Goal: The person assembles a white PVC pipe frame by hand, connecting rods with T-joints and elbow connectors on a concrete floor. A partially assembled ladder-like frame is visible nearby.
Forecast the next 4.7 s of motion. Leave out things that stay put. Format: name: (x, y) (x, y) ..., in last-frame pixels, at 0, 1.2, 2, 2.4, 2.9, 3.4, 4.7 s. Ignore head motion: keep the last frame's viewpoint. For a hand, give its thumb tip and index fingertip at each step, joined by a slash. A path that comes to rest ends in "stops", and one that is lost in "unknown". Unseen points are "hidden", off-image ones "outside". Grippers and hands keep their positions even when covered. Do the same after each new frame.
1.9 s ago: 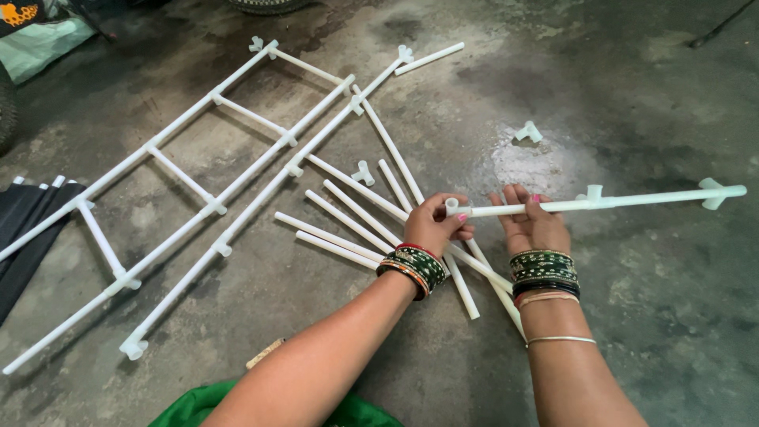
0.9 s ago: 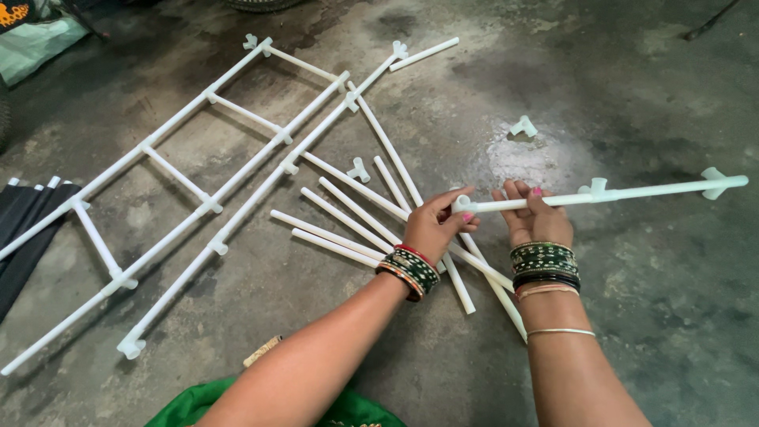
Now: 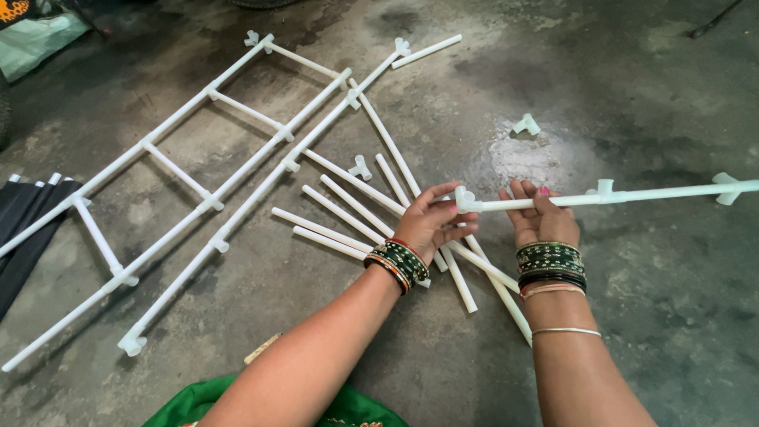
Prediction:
long white pipe with T-joints: (614, 197) (614, 197) (614, 197) (613, 197) (618, 208) (625, 208) (617, 198)
white plastic corner connector: (466, 200) (459, 213) (466, 217) (466, 217) (470, 209) (482, 215) (485, 219)
left hand: (455, 207)/(457, 186) (451, 211)/(463, 195) (457, 196)/(470, 205) (458, 199)/(469, 208) (478, 211)/(478, 208) (493, 212)/(488, 215) (488, 233)/(483, 219)
right hand: (540, 192)/(544, 190) (538, 190)/(542, 190) (537, 191)/(541, 191) (536, 193)/(540, 191) (540, 201)/(553, 196) (555, 203)/(564, 201) (538, 196)/(536, 197)

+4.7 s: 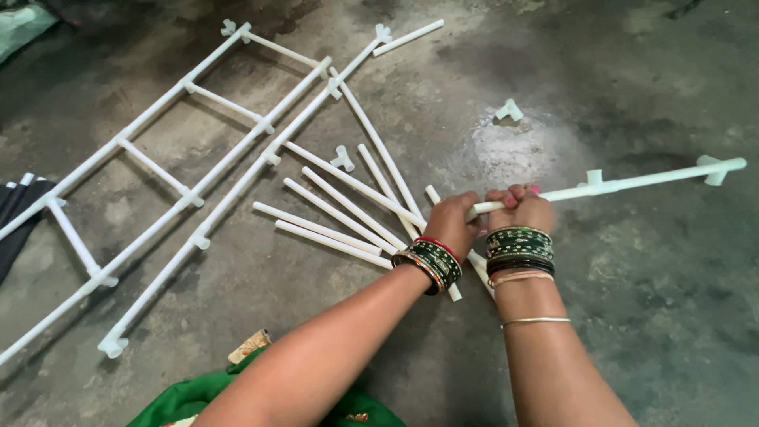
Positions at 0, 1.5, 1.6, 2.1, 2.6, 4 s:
white plastic corner connector: (477, 210) (471, 206) (470, 206) (472, 215) (469, 211) (467, 226)
left hand: (480, 223)/(475, 210) (482, 200)/(460, 191) (483, 206)/(462, 197) (485, 220)/(472, 195) (469, 219)/(464, 200) (480, 207)/(472, 231)

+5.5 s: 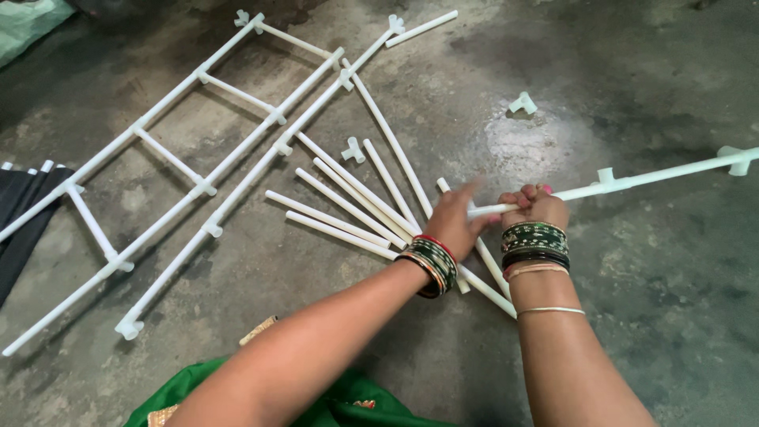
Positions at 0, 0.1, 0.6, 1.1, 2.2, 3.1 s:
long white pipe with T-joints: (617, 184) (618, 185) (624, 183) (624, 189) (654, 177) (595, 176)
white plastic corner connector: (474, 211) (474, 210) (478, 207) (483, 207) (503, 210) (467, 202)
left hand: (488, 208)/(480, 184) (476, 199)/(464, 207) (489, 210)/(481, 221) (493, 209)/(484, 198) (420, 179)/(419, 160) (387, 229)/(364, 196)
right hand: (540, 189)/(541, 186) (546, 187)/(544, 185) (545, 195)/(549, 189) (550, 189)/(554, 188) (539, 182)/(529, 180) (496, 185)/(487, 185)

